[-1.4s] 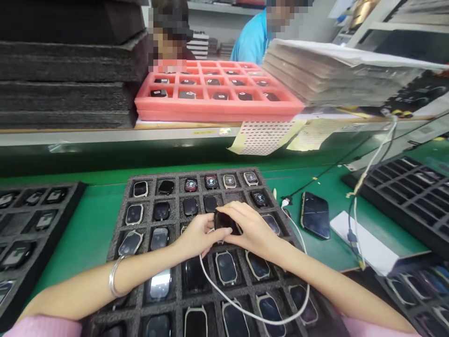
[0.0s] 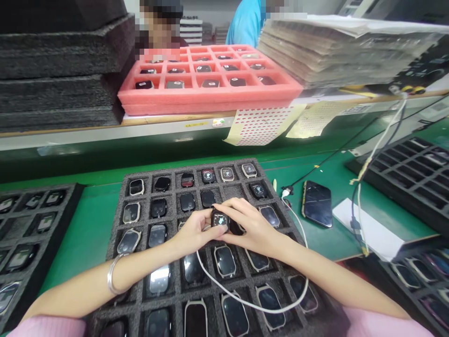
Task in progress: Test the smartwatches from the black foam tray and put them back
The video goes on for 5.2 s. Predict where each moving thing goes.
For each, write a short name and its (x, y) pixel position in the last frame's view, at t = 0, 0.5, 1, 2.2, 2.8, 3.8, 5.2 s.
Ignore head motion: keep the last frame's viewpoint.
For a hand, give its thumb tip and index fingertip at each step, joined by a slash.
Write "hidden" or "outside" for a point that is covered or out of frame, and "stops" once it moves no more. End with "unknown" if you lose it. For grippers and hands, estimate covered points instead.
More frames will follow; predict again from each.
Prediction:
black charging puck with white cable: hidden hidden hidden (195, 212) hidden hidden (185, 223)
black smartwatch: (220, 220) (220, 220) (221, 223) hidden (233, 192) (230, 192) hidden
black smartwatch: (208, 198) (208, 198) (208, 198) (210, 196) (194, 216) (194, 220) (211, 190)
left hand: (229, 227)/(228, 223) (230, 227)/(229, 222) (231, 230)/(229, 225) (203, 225)/(206, 218) (201, 222)/(202, 220) (202, 224)/(201, 226) (195, 231)/(192, 236)
right hand: (218, 234)/(212, 207) (220, 231)/(212, 208) (221, 233)/(213, 209) (210, 204)/(205, 194) (199, 223)/(189, 208) (229, 198)/(230, 187) (209, 202)/(205, 185)

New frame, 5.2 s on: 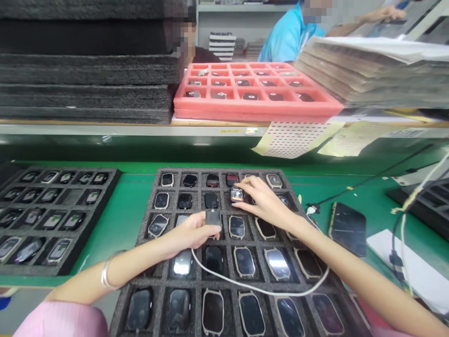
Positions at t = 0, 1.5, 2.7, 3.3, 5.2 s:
black smartwatch: (238, 194) (227, 197) stops
dark smartwatch: (211, 200) (191, 212) (188, 225) (192, 226) hidden
left hand: (223, 227)/(218, 232) (195, 223)/(191, 226) (194, 225)/(197, 222) (197, 228)/(200, 223) unknown
right hand: (234, 205)/(232, 189) (195, 228)/(186, 210) (188, 235)/(183, 215) (191, 236)/(185, 214) unknown

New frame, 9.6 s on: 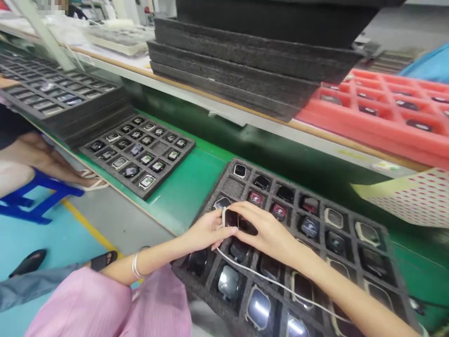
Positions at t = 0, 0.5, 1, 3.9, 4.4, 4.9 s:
silver-framed smartwatch: (231, 218) (228, 225) (228, 227) (236, 187) stops
silver-framed smartwatch: (222, 202) (222, 202) (222, 202) (234, 208) (228, 223) (231, 222)
right hand: (234, 226)/(226, 213) (231, 231)/(223, 215) (231, 236)/(224, 219) unknown

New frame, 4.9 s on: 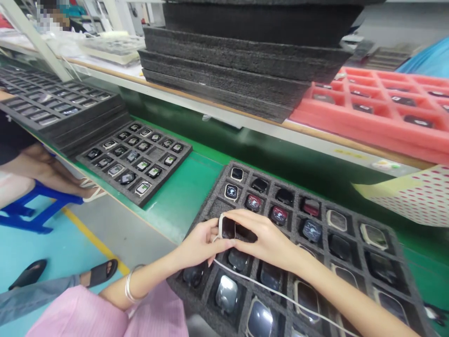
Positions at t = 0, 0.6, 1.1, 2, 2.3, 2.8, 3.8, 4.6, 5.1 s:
silver-framed smartwatch: (227, 227) (223, 227) (223, 230) (221, 232) (221, 237) (222, 233) (223, 236) (225, 232) (224, 231)
left hand: (235, 240)/(232, 230) (234, 237)/(233, 230) (232, 235)/(230, 236) (227, 240)/(225, 238) (223, 246)/(223, 248) (229, 240)/(229, 239) (231, 249)/(230, 240) (233, 256)/(232, 234) (233, 246)/(232, 234)
right hand: (229, 237)/(221, 218) (229, 236)/(219, 220) (225, 242)/(217, 222) (223, 252)/(216, 222) (230, 242)/(217, 227) (228, 249)/(217, 223) (224, 243)/(217, 224) (226, 241)/(219, 221) (227, 239)/(218, 221)

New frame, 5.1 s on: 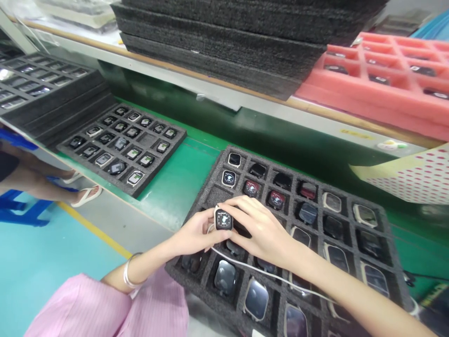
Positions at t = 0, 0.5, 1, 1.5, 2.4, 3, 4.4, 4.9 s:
silver-framed smartwatch: (224, 220) (221, 224) (221, 223) (221, 223) (220, 219) (220, 222) (304, 234) (429, 268)
left hand: (232, 234)/(231, 221) (230, 230)/(227, 226) (230, 232)/(227, 227) (230, 231)/(225, 227) (224, 223)/(224, 220) (225, 223)/(223, 223) (233, 255)/(227, 228) unknown
right hand: (227, 227)/(217, 209) (224, 228)/(216, 211) (224, 229)/(217, 211) (222, 230)/(217, 211) (224, 232)/(213, 207) (223, 234)/(214, 208) (301, 250)/(302, 212) (412, 259)/(423, 256)

